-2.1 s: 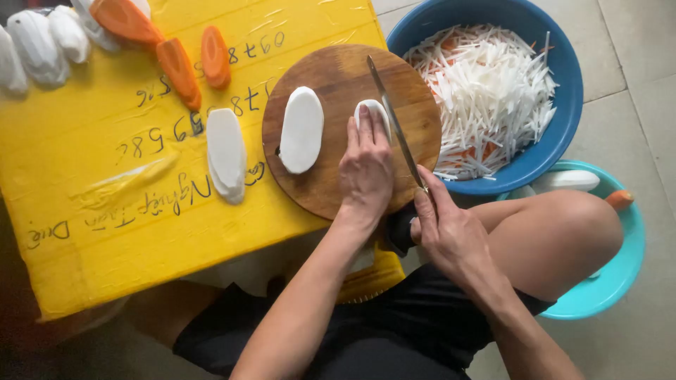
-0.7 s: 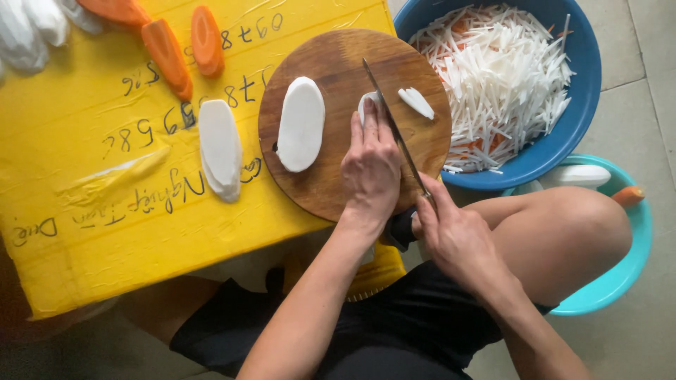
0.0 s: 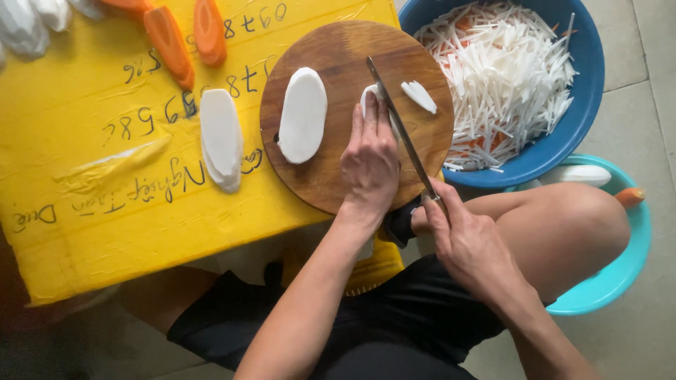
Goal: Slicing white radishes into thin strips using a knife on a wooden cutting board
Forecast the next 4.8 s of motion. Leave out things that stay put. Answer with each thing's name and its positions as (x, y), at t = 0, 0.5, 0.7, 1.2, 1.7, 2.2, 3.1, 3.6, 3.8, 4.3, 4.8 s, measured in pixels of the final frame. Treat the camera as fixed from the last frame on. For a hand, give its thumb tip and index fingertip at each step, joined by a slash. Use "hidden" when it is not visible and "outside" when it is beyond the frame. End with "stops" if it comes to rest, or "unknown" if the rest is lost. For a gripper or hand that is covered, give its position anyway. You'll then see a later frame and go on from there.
kitchen knife: (405, 136) (399, 125) (400, 130) (405, 127) (399, 130) (408, 120) (404, 122) (402, 146) (389, 122) (390, 132) (408, 128)
pile of white radish strips: (418, 97) (418, 97) (418, 97) (418, 97) (418, 97) (418, 97) (418, 97) (418, 97) (418, 97) (418, 97) (425, 119)
left hand: (378, 134)/(381, 100) (375, 140)/(380, 102) (377, 139)/(379, 101) (378, 142)/(378, 104) (376, 143)/(379, 105) (375, 141)/(379, 107) (374, 144)/(377, 109) (374, 144)/(377, 109) (375, 148)/(377, 108) (375, 149)/(376, 112) (373, 151)/(373, 117)
right hand: (429, 206)/(423, 181) (423, 191)/(419, 167) (425, 197)/(420, 175) (428, 192)/(423, 171) (425, 196)/(418, 175) (433, 185)/(427, 164) (430, 187)/(422, 167) (429, 211)/(421, 190) (414, 184)/(407, 162) (419, 197)/(412, 175) (429, 191)/(423, 172)

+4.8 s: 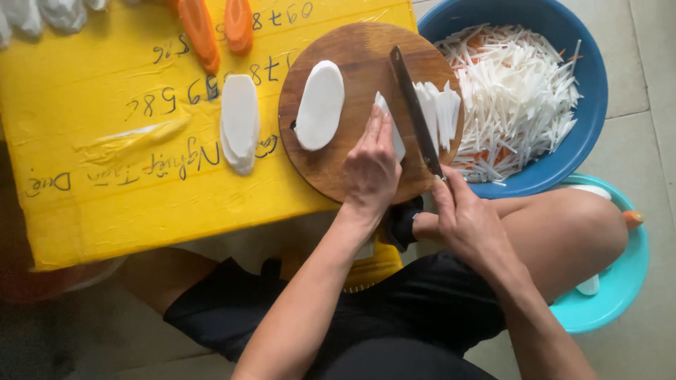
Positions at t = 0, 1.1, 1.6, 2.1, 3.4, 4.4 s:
kitchen knife: (419, 123) (404, 134) (404, 147) (400, 135) (402, 142) (394, 138)
pile of white radish strips: (437, 113) (425, 124) stops
left hand: (384, 145)/(387, 112) (386, 148)/(386, 115) (385, 146)/(385, 115) (386, 153)/(385, 118) (384, 141)/(379, 121) (377, 137)/(376, 128)
right hand: (437, 184)/(431, 168) (426, 199)/(421, 178) (424, 209)/(419, 189) (422, 199)/(418, 179) (423, 201)/(420, 183) (417, 200)/(410, 183)

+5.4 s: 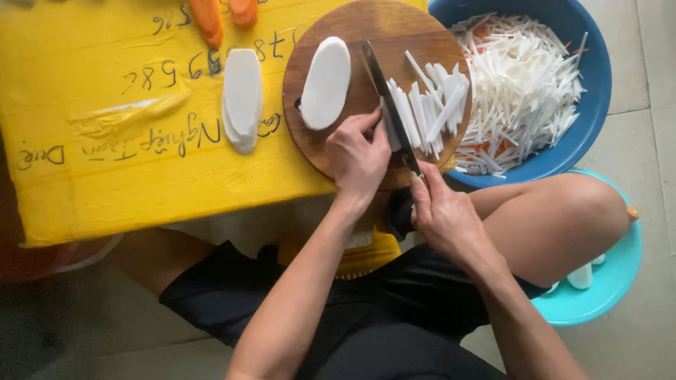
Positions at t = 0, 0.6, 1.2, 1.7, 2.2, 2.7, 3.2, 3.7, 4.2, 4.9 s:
kitchen knife: (396, 119) (397, 124) (395, 128) (394, 123) (390, 124) (391, 129) (391, 126) (392, 135) (406, 124) (406, 134)
stack of white radish slices: (325, 83) (325, 83) (325, 83) (325, 83) (325, 83) (325, 83) (325, 83) (325, 83) (325, 83) (374, 124)
left hand: (385, 121)/(382, 108) (383, 126)/(384, 119) (381, 136)/(382, 126) (381, 131)/(383, 122) (380, 130)/(382, 124) (380, 134)/(384, 126) (375, 136)/(378, 126) (377, 133)/(382, 125) (372, 127)/(378, 120) (373, 123)/(356, 96)
right hand: (412, 178)/(406, 161) (418, 187)/(413, 167) (412, 189)/(407, 169) (415, 186)/(411, 165) (407, 185)/(403, 166) (410, 193)/(406, 170) (410, 186)/(407, 166) (409, 198)/(407, 177) (420, 191)/(415, 169) (420, 197)/(415, 176)

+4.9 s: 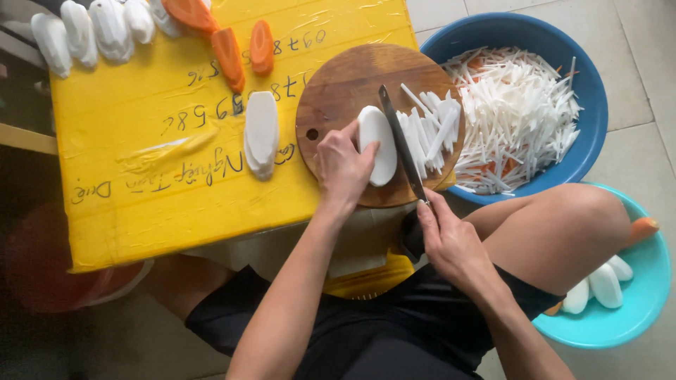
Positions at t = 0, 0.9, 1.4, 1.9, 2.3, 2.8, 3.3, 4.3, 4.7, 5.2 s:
kitchen knife: (406, 152) (395, 161) (382, 138) (379, 133) (379, 139) (383, 132) (379, 143) (378, 146) (383, 140) (376, 146)
left hand: (375, 145)/(359, 122) (365, 141)/(369, 126) (361, 154)/(366, 125) (361, 156)/(364, 124) (362, 155)/(365, 127) (360, 157)/(362, 128) (362, 156)/(362, 127) (360, 154)/(362, 129) (360, 162)/(360, 134) (360, 161)/(360, 132)
right hand: (422, 207)/(417, 189) (417, 219)/(416, 199) (408, 195)/(403, 176) (406, 186)/(399, 168) (408, 195)/(402, 175) (407, 187)/(404, 169) (405, 197)/(400, 176) (408, 202)/(401, 182) (409, 192)/(403, 173) (406, 201)/(398, 180)

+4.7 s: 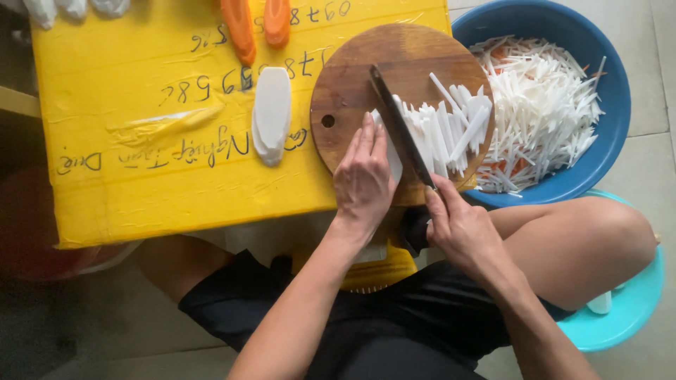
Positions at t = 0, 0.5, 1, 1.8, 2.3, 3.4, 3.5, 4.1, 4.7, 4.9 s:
kitchen knife: (406, 136) (399, 144) (414, 137) (402, 153) (395, 140) (401, 140) (401, 140) (398, 163) (392, 146) (392, 154)
right hand: (429, 197)/(422, 174) (426, 208)/(418, 182) (439, 198)/(430, 178) (433, 216)/(424, 191) (419, 198)/(410, 177) (424, 200)/(416, 176) (426, 204)/(419, 180) (424, 223)/(416, 202) (421, 212)/(413, 186) (419, 218)/(411, 195)

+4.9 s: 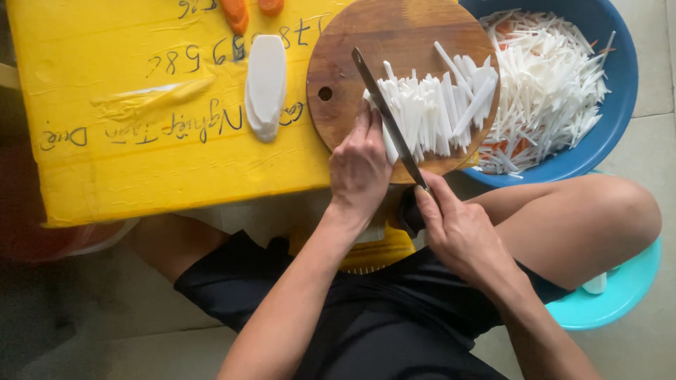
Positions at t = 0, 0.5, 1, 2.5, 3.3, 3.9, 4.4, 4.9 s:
kitchen knife: (394, 129) (419, 115) (485, 92) (434, 97) (427, 97) (423, 106) (430, 104) (418, 107)
stack of white radish slices: (380, 127) (382, 131) (410, 110) stops
pile of white radish strips: (437, 104) (457, 100) (513, 91) hidden hidden hidden hidden hidden
left hand: (374, 143)/(377, 109) (376, 138)/(379, 111) (408, 113)/(405, 92) (399, 128)/(408, 83) (397, 128)/(407, 87) stops
right hand: (421, 196)/(413, 172) (437, 179)/(431, 157) (491, 162)/(485, 145) (449, 165)/(440, 142) (442, 158)/(435, 137) (440, 173)/(434, 150) (445, 167)/(439, 146) (439, 174)/(433, 151)

